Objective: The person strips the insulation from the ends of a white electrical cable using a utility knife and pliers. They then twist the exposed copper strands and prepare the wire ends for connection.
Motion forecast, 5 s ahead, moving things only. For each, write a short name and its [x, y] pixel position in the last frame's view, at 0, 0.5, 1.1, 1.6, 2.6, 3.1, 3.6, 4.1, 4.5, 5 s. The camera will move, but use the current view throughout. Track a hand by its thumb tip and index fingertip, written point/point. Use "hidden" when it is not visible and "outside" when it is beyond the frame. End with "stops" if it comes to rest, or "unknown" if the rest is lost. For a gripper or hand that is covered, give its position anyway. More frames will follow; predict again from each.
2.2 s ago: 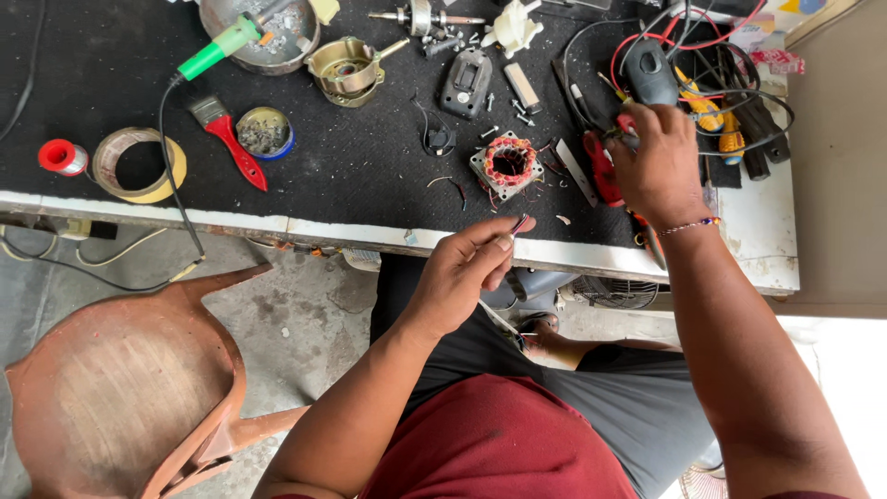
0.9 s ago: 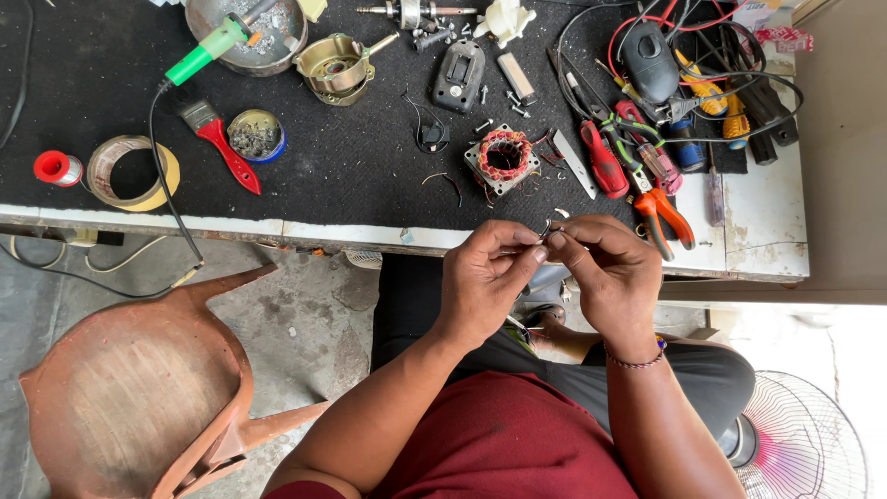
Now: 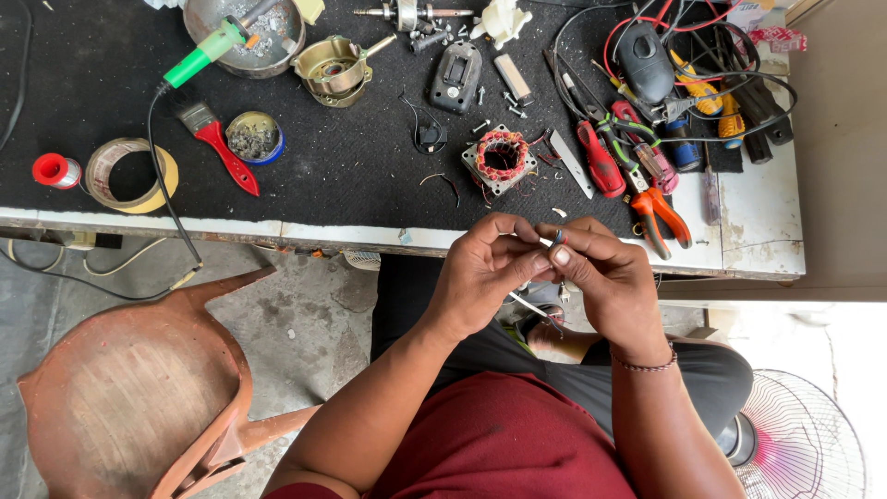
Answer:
white electrical cable: [527, 304] [567, 251] [562, 160] [597, 174] [531, 221] [542, 239] [557, 223] [544, 227] [435, 313] [531, 275]
left hand: [550, 258]/[541, 238] [538, 272]/[558, 247] [456, 268]/[473, 267] [430, 304]/[449, 310] [394, 328]/[407, 340] [523, 294]/[518, 232] [558, 237]/[554, 212] [551, 237]/[546, 217] [553, 239]/[557, 215] [561, 232]/[566, 220]
right hand: [553, 249]/[544, 235] [603, 207]/[588, 204] [769, 38]/[745, 33] [799, 26]/[774, 33] [673, 110]/[653, 106] [601, 207]/[596, 184] [586, 215]/[595, 194] [573, 218]/[578, 211] [584, 232]/[583, 226] [574, 236]/[578, 230]

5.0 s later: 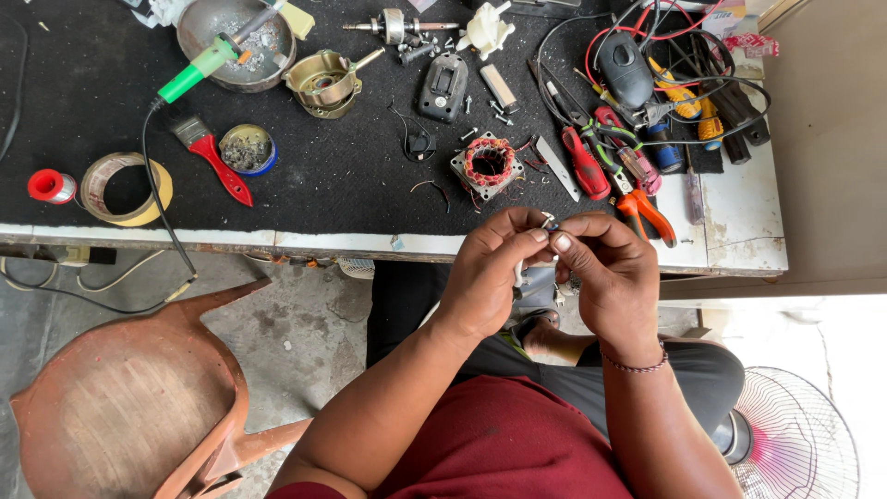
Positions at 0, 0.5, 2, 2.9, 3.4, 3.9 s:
white electrical cable: [518, 277] [519, 279] [503, 293] [508, 305] [527, 310] [491, 333]
green and black cutting pliers: [601, 139] [601, 139] [640, 117] [575, 241] [561, 241] [551, 261]
left hand: [545, 235]/[550, 223] [546, 242]/[549, 226] [503, 228]/[514, 209] [512, 237]/[516, 228] [516, 258]/[522, 246] [503, 254]/[514, 245]
right hand: [559, 239]/[563, 233] [556, 250]/[560, 212] [658, 114]/[632, 109] [535, 240]/[554, 231] [521, 247]/[536, 236] [526, 271]/[536, 237]

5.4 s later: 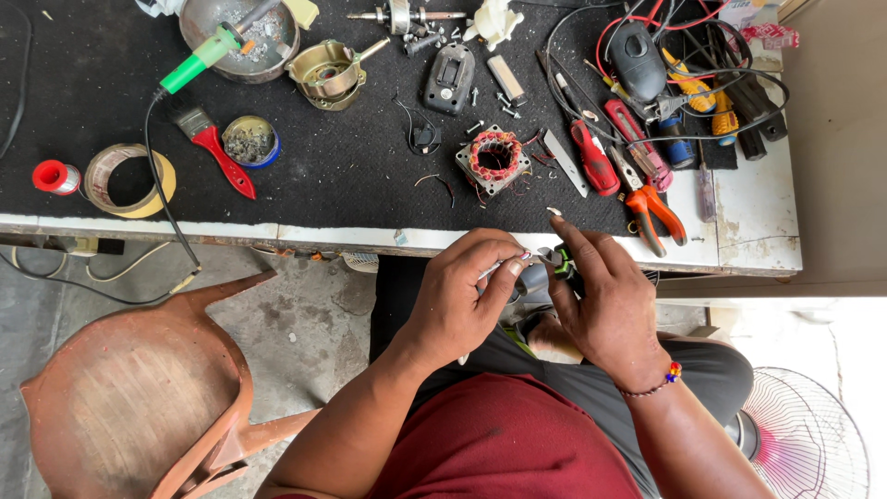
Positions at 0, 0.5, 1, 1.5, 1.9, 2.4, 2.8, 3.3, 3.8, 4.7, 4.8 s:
white electrical cable: [485, 277] [491, 287] [529, 251] [532, 253] [480, 338] [484, 340] [493, 343] [496, 343] [513, 321] [496, 332] [502, 332]
green and black cutting pliers: [563, 263] [558, 260] [550, 260] [556, 269] [560, 287] [561, 269] [555, 268] [556, 265] [550, 276] [558, 281] [557, 283]
left hand: [519, 260]/[526, 259] [524, 260]/[533, 255] [522, 264]/[529, 254] [526, 269]/[535, 262] [521, 261]/[538, 263] [512, 255]/[525, 260] [519, 252]/[535, 254] [524, 259]/[536, 252] [524, 263]/[531, 262] [511, 281]/[520, 286] [507, 284]/[516, 291]
right hand: [553, 267]/[555, 223] [545, 263]/[552, 214] [536, 264]/[552, 212] [541, 268]/[549, 211] [540, 294]/[538, 319] [540, 278]/[547, 220] [538, 275]/[566, 213] [538, 271]/[572, 210] [534, 282]/[537, 232] [544, 285]/[526, 274] [541, 289]/[525, 276]

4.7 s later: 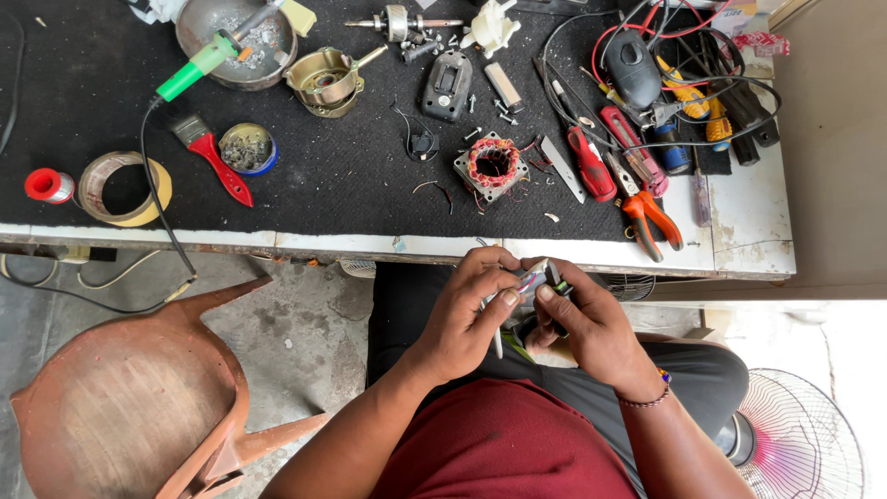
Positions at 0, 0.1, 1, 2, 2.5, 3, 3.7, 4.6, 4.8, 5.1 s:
white electrical cable: [498, 340] [503, 339] [487, 342] [509, 297] [509, 297] [510, 298] [523, 296] [482, 347] [481, 340] [506, 274]
green and black cutting pliers: [557, 287] [557, 290] [558, 274] [581, 277] [582, 276] [579, 277] [586, 271] [595, 277] [567, 286] [550, 286]
left hand: [512, 288]/[520, 293] [508, 292]/[517, 298] [496, 290]/[495, 308] [542, 304]/[532, 277] [533, 308]/[512, 266] [537, 303]/[535, 295] [527, 297]/[535, 295] [508, 278]/[515, 271] [504, 271]/[510, 262] [515, 273]/[519, 264]
right hand: [544, 291]/[525, 280] [541, 295]/[524, 282] [542, 278]/[522, 259] [545, 292]/[550, 260] [543, 291]/[549, 263] [539, 296]/[546, 263] [554, 285]/[567, 251] [571, 280]/[560, 251] [548, 289]/[543, 251] [535, 291]/[536, 253]

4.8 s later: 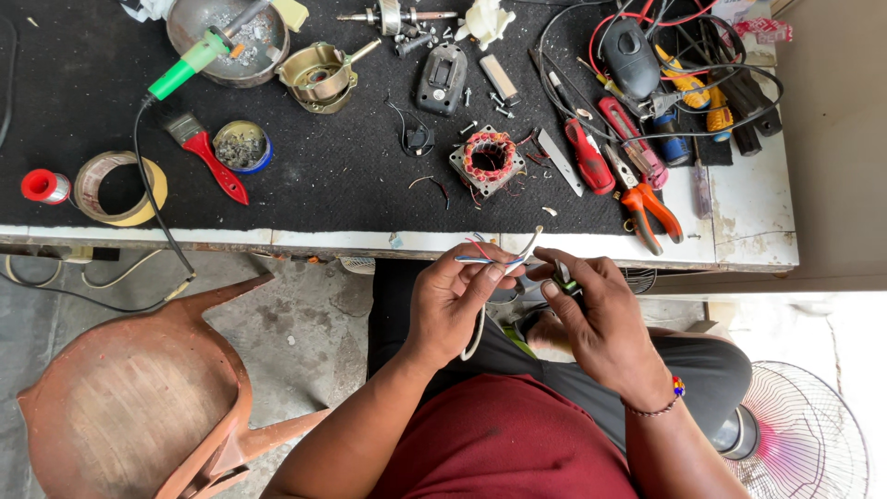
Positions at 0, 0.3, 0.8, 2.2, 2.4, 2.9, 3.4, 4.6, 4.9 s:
white electrical cable: [477, 335] [502, 269] [483, 285] [462, 328] [504, 298] [508, 295] [507, 311] [446, 334] [450, 335]
green and black cutting pliers: [564, 280] [547, 281] [542, 280] [558, 277] [567, 290] [547, 298] [547, 298] [640, 151] [631, 144]
short piece of white cable sheath: hidden hidden [547, 254] hidden hidden hidden hidden [576, 185] [576, 185]
left hand: [500, 266]/[506, 257] [510, 268]/[514, 258] [514, 271]/[520, 260] [503, 274]/[509, 269] [507, 282]/[511, 280] [510, 306]/[506, 292] [515, 317]/[507, 310] [466, 280]/[474, 274] [467, 280]/[484, 271]
right hand: [545, 284]/[539, 245] [532, 286]/[532, 248] [527, 285]/[523, 248] [533, 289]/[530, 256] [523, 301]/[525, 262] [519, 302]/[519, 290] [517, 318]/[519, 291] [638, 164]/[641, 135] [623, 157]/[633, 125]

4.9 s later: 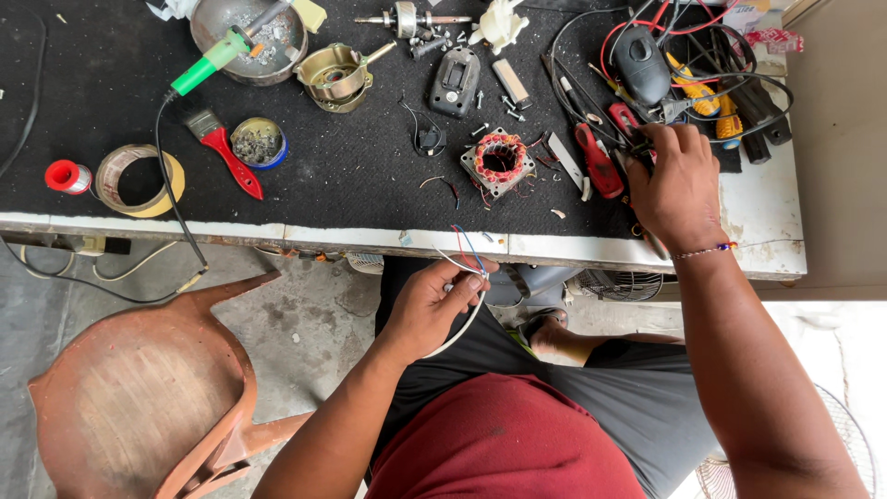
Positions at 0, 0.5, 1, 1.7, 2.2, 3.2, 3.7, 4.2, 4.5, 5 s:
white electrical cable: [459, 333] [473, 292] [527, 303] [504, 318] [452, 254] [434, 211] [442, 186] [409, 152] stops
left hand: [477, 279]/[493, 271] [506, 297]/[507, 291] [516, 306]/[523, 305] [460, 349]/[457, 352] [342, 265]/[350, 247] [378, 169]/[392, 166] [375, 166]/[395, 148] [521, 254]/[524, 243] [517, 255]/[522, 250] [516, 256]/[518, 249]
right hand: [634, 162]/[644, 131] [546, 265]/[549, 238] [540, 301]/[538, 301] [639, 295]/[630, 277] [631, 278]/[634, 269] [590, 257]/[578, 247] [573, 257]/[567, 249] [545, 239]/[562, 209] [534, 214]/[544, 184] [528, 205]/[533, 194]

